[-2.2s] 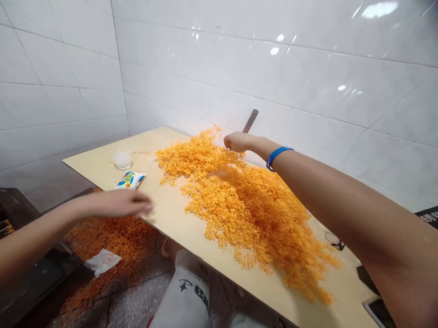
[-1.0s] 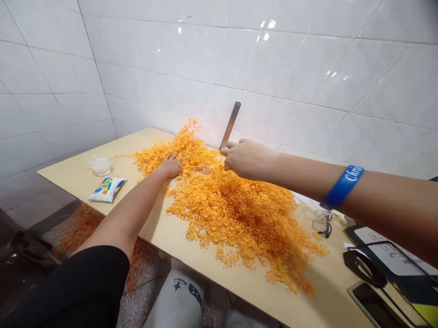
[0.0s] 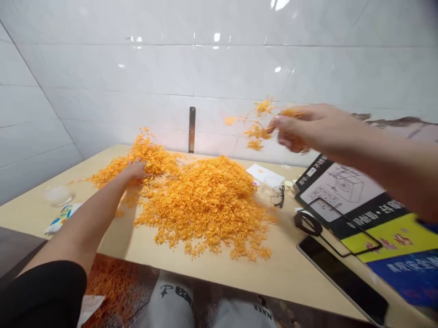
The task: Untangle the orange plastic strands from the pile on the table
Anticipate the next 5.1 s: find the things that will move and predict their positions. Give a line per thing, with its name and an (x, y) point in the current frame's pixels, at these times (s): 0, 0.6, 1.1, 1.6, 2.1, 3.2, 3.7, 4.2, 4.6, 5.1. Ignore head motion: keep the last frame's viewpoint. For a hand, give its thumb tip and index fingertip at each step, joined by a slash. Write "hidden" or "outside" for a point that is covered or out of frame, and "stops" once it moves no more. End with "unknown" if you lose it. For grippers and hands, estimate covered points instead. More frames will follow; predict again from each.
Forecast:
orange plastic flower sprig: (268, 123) (264, 115) (293, 108) (271, 120) (254, 133) (279, 128) (263, 133) (265, 130) (264, 134) (263, 135)
left hand: (154, 176)/(153, 164) (216, 85)/(227, 96) (240, 143)/(227, 78) (234, 133)/(252, 100) (236, 112)/(243, 107) (238, 181)/(244, 132) (255, 151)/(261, 92) (245, 115)/(264, 111) (234, 108)/(252, 125) (214, 124)/(210, 131)
right hand: (270, 123)/(269, 139) (290, 95)/(269, 118) (320, 106)/(293, 120) (285, 117)/(278, 119) (246, 148)/(250, 112) (304, 105)/(277, 147) (278, 117)/(260, 139) (277, 122)/(268, 121) (257, 131)/(258, 135) (253, 134)/(258, 135)

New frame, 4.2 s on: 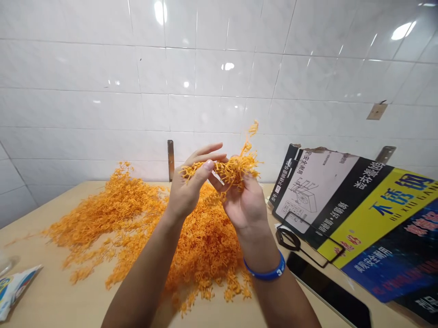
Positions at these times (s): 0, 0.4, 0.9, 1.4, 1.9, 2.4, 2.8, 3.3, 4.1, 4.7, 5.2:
orange plastic flower sprig: (231, 169) (232, 172) (232, 170) (225, 170) (222, 168) (218, 171) (217, 166) (211, 175) (222, 172) (221, 168) (202, 175)
left hand: (214, 160)/(228, 156) (205, 154)/(222, 164) (191, 161)/(189, 166) (212, 174)/(214, 164) (220, 179)/(224, 154) (210, 166)/(219, 152) (213, 170)/(221, 157) (198, 162)/(194, 177) (190, 168)/(191, 173) (199, 179)/(192, 166) (182, 146)/(193, 152)
right hand: (239, 162)/(233, 161) (226, 169)/(227, 172) (224, 169)/(228, 170) (222, 165)/(225, 161) (216, 170)/(220, 166) (208, 168)/(211, 161) (211, 167)/(212, 160) (205, 168)/(198, 164) (213, 164)/(213, 172) (213, 170)/(215, 168) (195, 176)/(195, 186)

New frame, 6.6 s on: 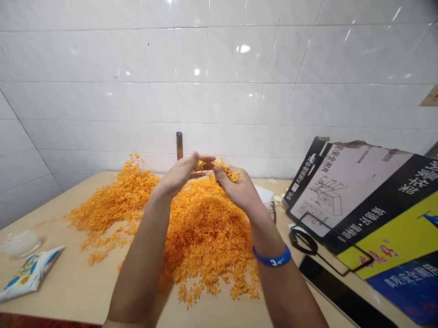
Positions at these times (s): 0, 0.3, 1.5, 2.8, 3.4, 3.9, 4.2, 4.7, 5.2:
orange plastic flower sprig: (220, 169) (221, 173) (228, 170) (217, 196) (235, 169) (232, 174) (226, 175) (226, 177) (219, 192)
left hand: (201, 152)/(215, 161) (201, 147)/(209, 158) (190, 144)/(199, 147) (189, 139)/(191, 153) (196, 182)/(192, 181) (212, 157)/(220, 172) (221, 159)/(218, 173) (207, 144)/(217, 157) (199, 143)/(207, 156)

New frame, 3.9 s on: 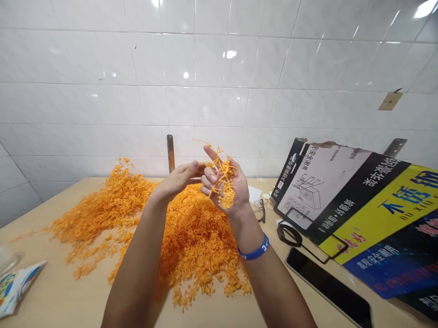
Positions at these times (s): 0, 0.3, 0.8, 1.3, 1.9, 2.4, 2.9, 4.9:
orange plastic flower sprig: (222, 176) (216, 177) (216, 179) (210, 193) (216, 170) (208, 163) (196, 170) (224, 185)
left hand: (203, 160)/(211, 174) (211, 162)/(209, 175) (197, 148)/(208, 160) (189, 146)/(198, 159) (193, 169)/(193, 163) (212, 168)/(216, 159) (206, 155)/(203, 171) unknown
right hand: (226, 156)/(202, 146) (219, 159)/(200, 157) (218, 161)/(214, 174) (209, 174)/(209, 192) (222, 159)/(211, 162) (224, 155)/(206, 155) (193, 178)/(199, 157) (237, 170)/(239, 189)

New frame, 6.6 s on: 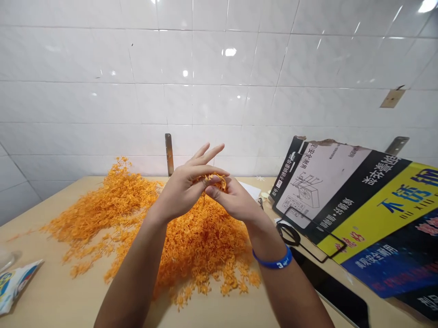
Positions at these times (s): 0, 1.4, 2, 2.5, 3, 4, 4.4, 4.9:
orange plastic flower sprig: (214, 181) (226, 169) (230, 167) (227, 169) (211, 178) (220, 174) (221, 173) (213, 172)
left hand: (213, 178)/(232, 179) (188, 153)/(195, 149) (196, 167)/(198, 173) (205, 159)/(219, 162) (209, 160)/(221, 163) (195, 170)/(195, 159) (189, 187)/(196, 178) (198, 152)/(216, 159)
right hand: (201, 185)/(197, 185) (225, 162)/(218, 174) (224, 160)/(224, 165) (224, 161)/(219, 167) (201, 184)/(204, 189) (219, 162)/(223, 184) (217, 162)/(218, 181) (208, 168)/(210, 186)

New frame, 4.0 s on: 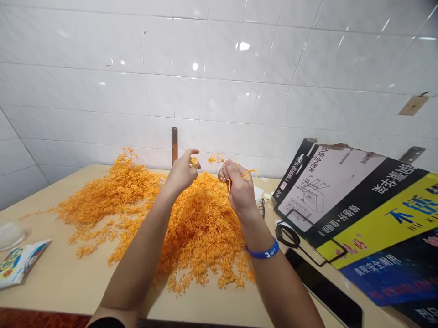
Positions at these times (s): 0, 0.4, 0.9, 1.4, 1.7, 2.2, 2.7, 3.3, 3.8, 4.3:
orange plastic flower sprig: (227, 169) (227, 169) (220, 168) (226, 168) (226, 167) (221, 172) (232, 173) outside outside outside
left hand: (200, 165)/(201, 154) (193, 182)/(200, 173) (206, 146)/(223, 155) (197, 166)/(200, 156) (207, 150)/(218, 163) (192, 144)/(198, 154) (201, 165)/(198, 161) outside outside outside
right hand: (227, 158)/(229, 180) (225, 158)/(224, 177) (215, 163)/(215, 181) (224, 159)/(219, 172) (228, 157)/(221, 168) (212, 165)/(214, 183) (233, 165)/(215, 159) outside outside outside

